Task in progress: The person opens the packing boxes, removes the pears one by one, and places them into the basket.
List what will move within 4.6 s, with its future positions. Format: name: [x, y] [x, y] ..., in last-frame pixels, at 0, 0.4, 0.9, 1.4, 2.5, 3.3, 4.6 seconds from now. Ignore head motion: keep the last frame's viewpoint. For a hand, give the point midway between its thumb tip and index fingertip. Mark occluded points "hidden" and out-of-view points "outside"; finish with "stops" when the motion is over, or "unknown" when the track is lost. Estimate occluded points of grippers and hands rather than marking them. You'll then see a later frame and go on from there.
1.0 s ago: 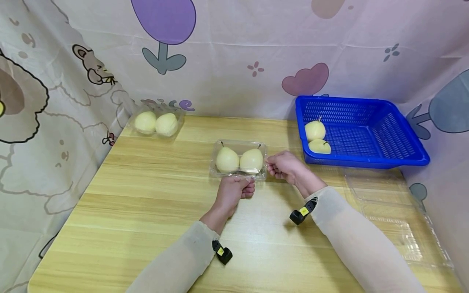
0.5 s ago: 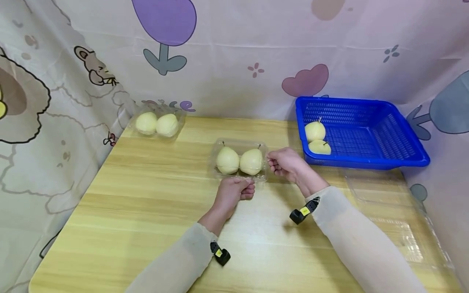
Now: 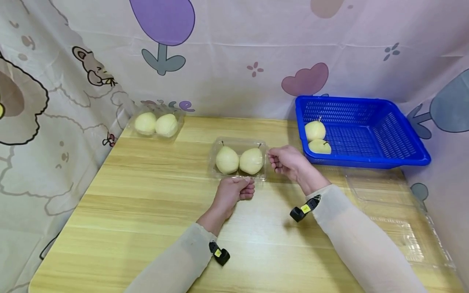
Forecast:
left hand: [248, 182] [248, 182] [250, 182] [250, 182] [250, 182] [249, 185] [215, 162]
right hand: [264, 154] [264, 146] [264, 137] [264, 131] [265, 130] [263, 138] [249, 156]

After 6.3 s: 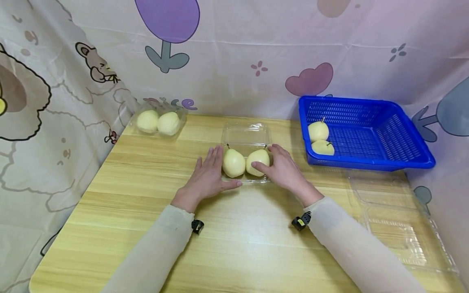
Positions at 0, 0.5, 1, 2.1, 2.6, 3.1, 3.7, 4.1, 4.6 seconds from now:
yellow pear: [258, 162] [257, 163] [257, 164] [256, 161] [256, 161] [257, 159] [260, 159] [280, 152] [343, 128]
right hand: [257, 155] [256, 157] [254, 160] [252, 160] [253, 161] [254, 161] [257, 162] [278, 156] [340, 131]

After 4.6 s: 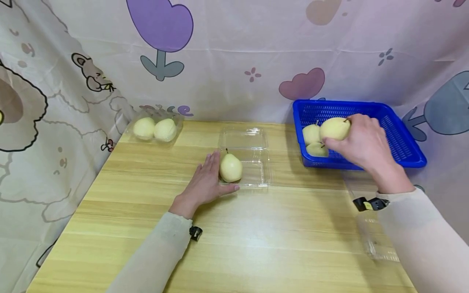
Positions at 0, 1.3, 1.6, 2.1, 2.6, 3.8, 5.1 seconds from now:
yellow pear: [335, 130] [339, 152] stops
yellow pear: [231, 168] [231, 168] [231, 168] [231, 168] [231, 168] [232, 168] [240, 165]
right hand: [333, 133] [340, 156] [340, 156] [339, 132] [291, 133] [224, 167] [237, 165]

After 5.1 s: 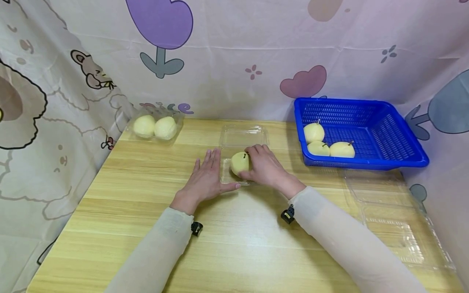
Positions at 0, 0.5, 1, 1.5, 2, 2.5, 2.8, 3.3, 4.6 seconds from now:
yellow pear: [240, 164] [240, 164] [242, 162] [251, 153] [279, 136] [325, 120] [341, 121] [341, 129] [334, 135]
right hand: [237, 164] [237, 165] [239, 164] [249, 156] [277, 139] [324, 121] [342, 120] [345, 125] [334, 139]

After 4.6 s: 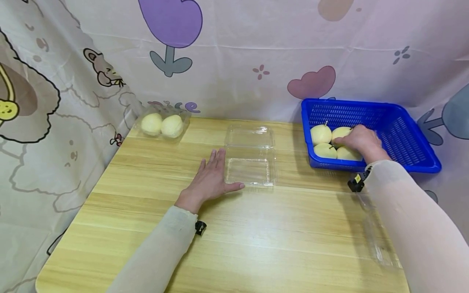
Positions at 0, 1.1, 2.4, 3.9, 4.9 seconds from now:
clear plastic clamshell box: [250, 156] [250, 156] [244, 160] hidden [171, 191]
right hand: [342, 141] [337, 116] [300, 149] stops

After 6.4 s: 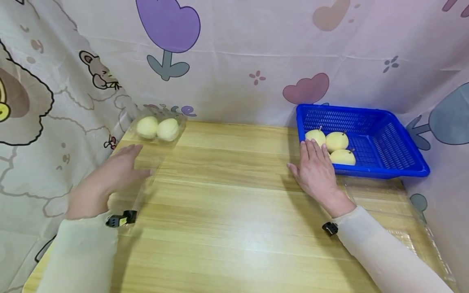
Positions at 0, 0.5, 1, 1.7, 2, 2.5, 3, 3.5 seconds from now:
clear plastic box with two pears: [158, 128] [159, 127] [158, 126] [162, 128] [167, 129] [182, 134] [202, 141] [218, 148]
left hand: [139, 156] [160, 128] [170, 128] [174, 134] [180, 137] [194, 143] [214, 153] [233, 167]

